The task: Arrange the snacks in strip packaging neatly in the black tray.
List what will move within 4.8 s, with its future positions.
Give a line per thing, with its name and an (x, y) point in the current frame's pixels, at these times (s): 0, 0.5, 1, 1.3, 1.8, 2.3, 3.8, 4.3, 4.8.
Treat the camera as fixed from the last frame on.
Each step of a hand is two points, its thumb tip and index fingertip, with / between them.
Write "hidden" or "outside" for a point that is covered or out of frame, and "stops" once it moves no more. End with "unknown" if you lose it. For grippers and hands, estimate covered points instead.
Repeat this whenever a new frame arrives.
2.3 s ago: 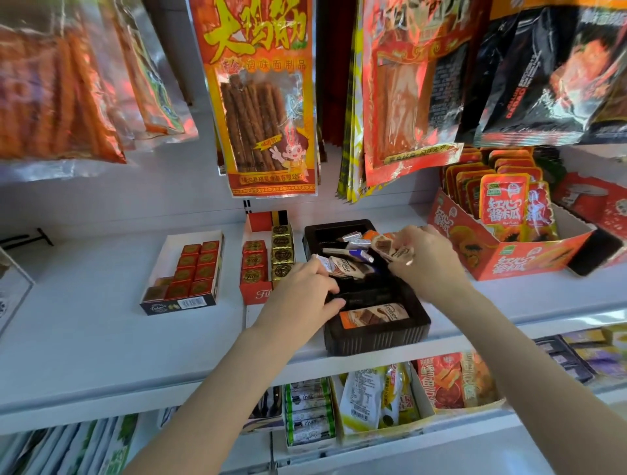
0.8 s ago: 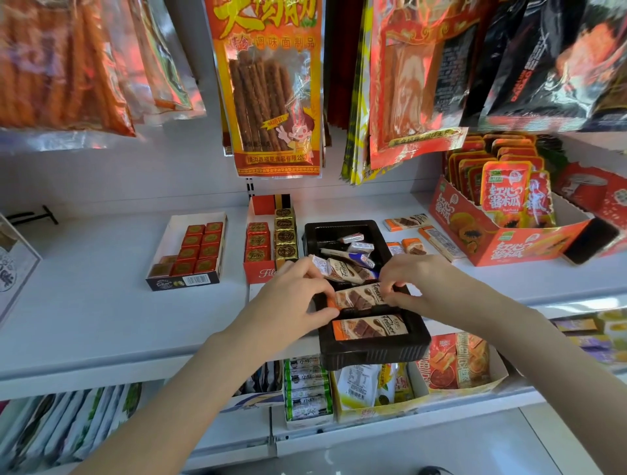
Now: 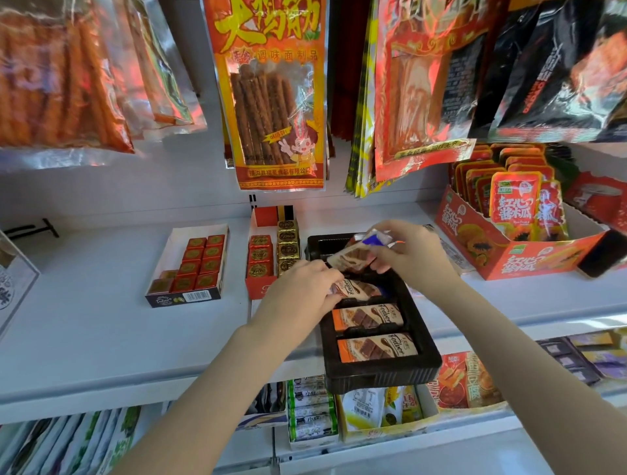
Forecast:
orange-tipped chocolate bar: (351, 290) (345, 289) (331, 259) (336, 260) (354, 269) (371, 257) (371, 316) stops
blue-tipped chocolate bar: (358, 252) (394, 242) (418, 265) (436, 281) stops
blue-tipped chocolate bar: hidden (366, 289) (367, 259) (407, 237) (406, 254) (429, 239) (428, 266) (426, 269) (409, 264)
orange-tipped chocolate bar: hidden hidden hidden hidden hidden hidden (389, 251) (391, 250) (412, 215)
left hand: (344, 285)/(348, 264) (342, 287)/(346, 264) (328, 259)/(336, 235) (327, 258)/(330, 234) (336, 241)/(336, 262) (335, 271)/(344, 244) (340, 319)/(349, 300) (344, 291)/(351, 272) (340, 285)/(350, 270)
right hand: (372, 246)/(367, 233) (377, 244)/(392, 227) (361, 258)/(355, 248) (416, 223)/(412, 226) (366, 260)/(373, 256) (391, 243)/(396, 244) (420, 242)/(416, 235) (415, 256)/(415, 238) (408, 221)/(399, 205)

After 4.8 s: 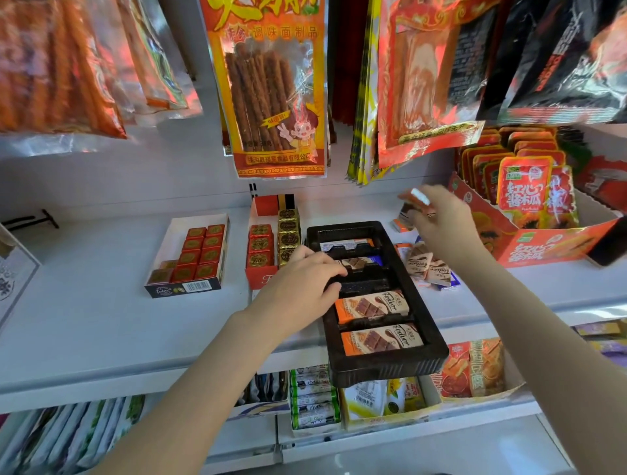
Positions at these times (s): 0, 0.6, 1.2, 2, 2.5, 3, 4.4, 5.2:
black plastic tray: (372, 302) (373, 303) (370, 302) (371, 302) (372, 301) (372, 300) (378, 310) (383, 315)
blue-tipped chocolate bar: (359, 262) (359, 262) (342, 265) (345, 261) (376, 227) (410, 239) (432, 250) (432, 250)
orange-tipped chocolate bar: (416, 203) (353, 284) (358, 283) stops
orange-tipped chocolate bar: (347, 245) (347, 245) (347, 245) (347, 245) (347, 245) (368, 228) (358, 235) (340, 241)
left hand: (342, 274)/(352, 260) (332, 286)/(333, 267) (334, 289)/(333, 272) (334, 291)/(332, 274) (334, 278)/(334, 264) (351, 242)/(338, 248) (357, 262)/(352, 243) (332, 263)/(327, 262)
right hand: (412, 208)/(403, 192) (355, 272)/(341, 266) (358, 254)/(344, 251) (358, 268)/(350, 248) (385, 220)/(389, 210) (410, 233)/(398, 227) (367, 248)/(362, 240) (356, 250)/(355, 241)

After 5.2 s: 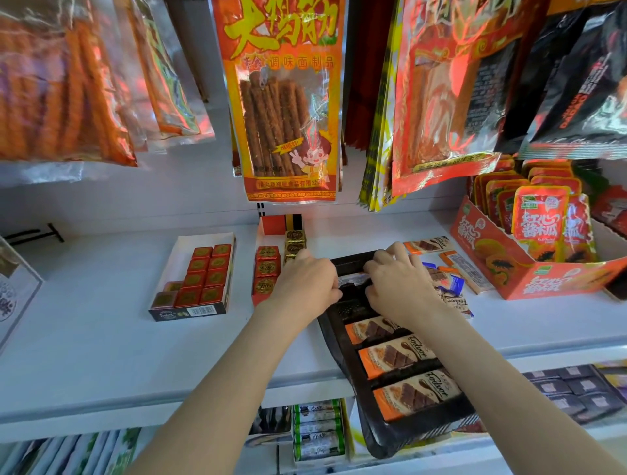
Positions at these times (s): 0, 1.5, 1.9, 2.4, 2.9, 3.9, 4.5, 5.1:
black plastic tray: (394, 348) (396, 358) (392, 358) (388, 358) (392, 368) (380, 323) (377, 321) (379, 327)
orange-tipped chocolate bar: (355, 280) (360, 283) (359, 284) (355, 268) (355, 276) (400, 283) (374, 282) (360, 311)
left hand: (341, 289)/(335, 287) (343, 289)/(335, 282) (341, 289)/(335, 281) (355, 281)/(347, 243) (354, 279)/(349, 262) (375, 261)/(382, 239) (335, 300)/(343, 290) (347, 314)/(351, 282)
right hand: (365, 276)/(364, 265) (383, 270)/(378, 264) (379, 271)/(375, 274) (376, 256)/(376, 254) (360, 269)/(368, 266) (385, 256)/(375, 258) (351, 285)/(363, 270) (371, 302)/(341, 305)

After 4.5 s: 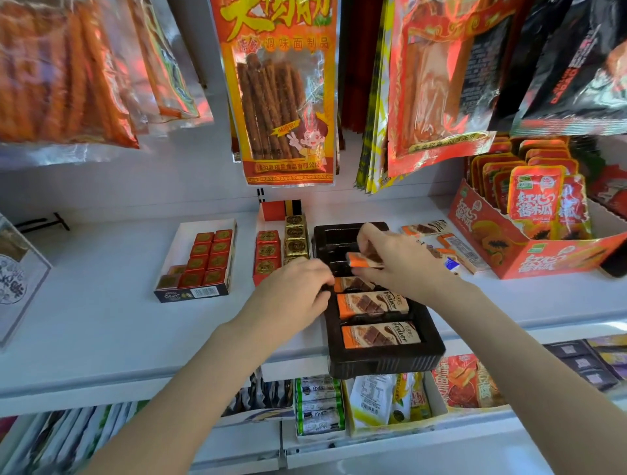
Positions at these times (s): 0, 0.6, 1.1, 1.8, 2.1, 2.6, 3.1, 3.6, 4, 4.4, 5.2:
black plastic tray: (374, 299) (376, 305) (375, 304) (382, 316) stops
blue-tipped chocolate bar: hidden hidden hidden hidden (421, 259) (426, 266) (410, 234) (347, 250) (351, 255) stops
blue-tipped chocolate bar: (439, 259) (439, 259) (423, 250) (350, 241) (341, 256) (351, 256) (351, 256) hidden hidden hidden hidden
orange-tipped chocolate bar: (370, 261) (357, 288) (368, 295) (368, 295) (368, 295) (368, 295) (368, 295) (368, 295) (368, 295) (368, 295) hidden
orange-tipped chocolate bar: hidden hidden hidden (441, 260) (441, 260) (441, 260) (441, 260) (441, 260) (412, 244) (437, 244) (371, 293)
left hand: (333, 279)/(341, 270) (345, 292)/(349, 263) (345, 289)/(350, 278) (352, 293)/(349, 271) (352, 294)/(348, 272) (350, 292)/(344, 280) (350, 290)/(346, 277) (349, 290)/(344, 272) (350, 291)/(346, 271) (353, 296)/(349, 260) (350, 295)/(349, 266)
right hand: (349, 266)/(360, 251) (368, 281)/(340, 286) (427, 256)/(429, 241) (355, 231)/(341, 225) (344, 242)/(328, 239) (416, 248)/(441, 245) (408, 250)/(415, 235) (369, 247)/(349, 245) (409, 240)/(394, 230) (436, 260)/(449, 252) (432, 269)/(453, 273)

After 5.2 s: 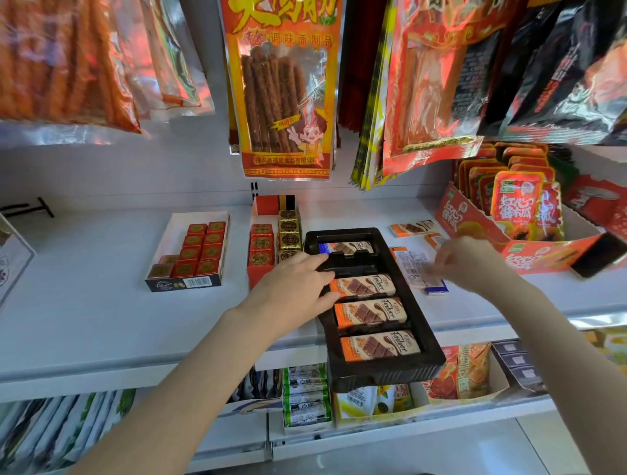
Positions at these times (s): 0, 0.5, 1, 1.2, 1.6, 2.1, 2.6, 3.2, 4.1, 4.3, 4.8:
blue-tipped chocolate bar: (431, 274) (425, 229) (350, 222) (331, 242) (342, 246) (350, 245) stops
orange-tipped chocolate bar: (408, 267) (408, 267) (408, 267) (408, 267) (408, 267) (416, 258) (360, 257) (346, 269) (357, 268) (357, 268) hidden
orange-tipped chocolate bar: (447, 251) (447, 251) (447, 251) (447, 251) (447, 251) (447, 251) (447, 251) (447, 251) (377, 253) (373, 254) (354, 262)
left hand: (343, 287)/(342, 260) (342, 288)/(357, 270) (342, 286)/(354, 269) (341, 286)/(355, 270) (341, 285)/(355, 271) (343, 287)/(357, 270) (344, 288)/(351, 262) stops
right hand: (420, 265)/(439, 269) (433, 219)/(431, 210) (338, 219)/(340, 210) (316, 234)/(326, 225) (356, 220)/(355, 239) (414, 261)/(425, 259) (369, 245)/(359, 235) (379, 263)/(355, 269) (394, 242)/(392, 235) (379, 239)/(382, 235) (366, 252)/(380, 252)

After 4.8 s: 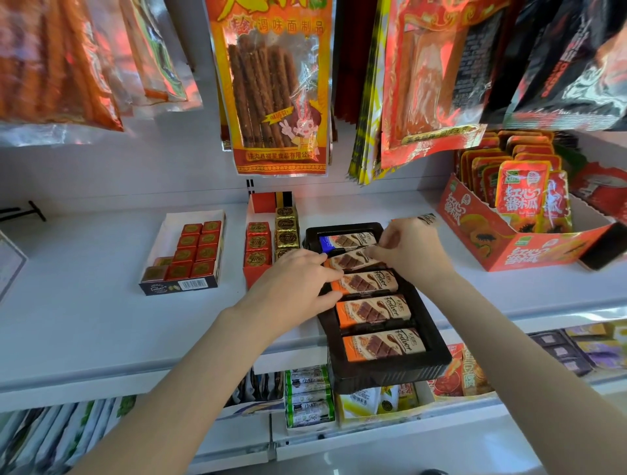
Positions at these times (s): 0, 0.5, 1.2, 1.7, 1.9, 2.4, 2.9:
black plastic tray: (373, 306) (373, 305) (372, 307) (368, 307) (370, 309) (366, 269) (362, 239)
orange-tipped chocolate bar: (421, 220) (411, 226) (350, 268) (374, 294) stops
left hand: (347, 285)/(351, 261) (347, 285)/(351, 260) (334, 299)/(342, 269) (347, 327)/(348, 285) (359, 334)/(347, 278) (354, 322)/(334, 249) (349, 279)/(336, 236)
right hand: (366, 248)/(380, 249) (421, 231)/(405, 215) (356, 255)/(337, 254) (379, 306)/(364, 274) (380, 310)/(373, 260) (399, 324)/(394, 254) (396, 280)/(395, 233)

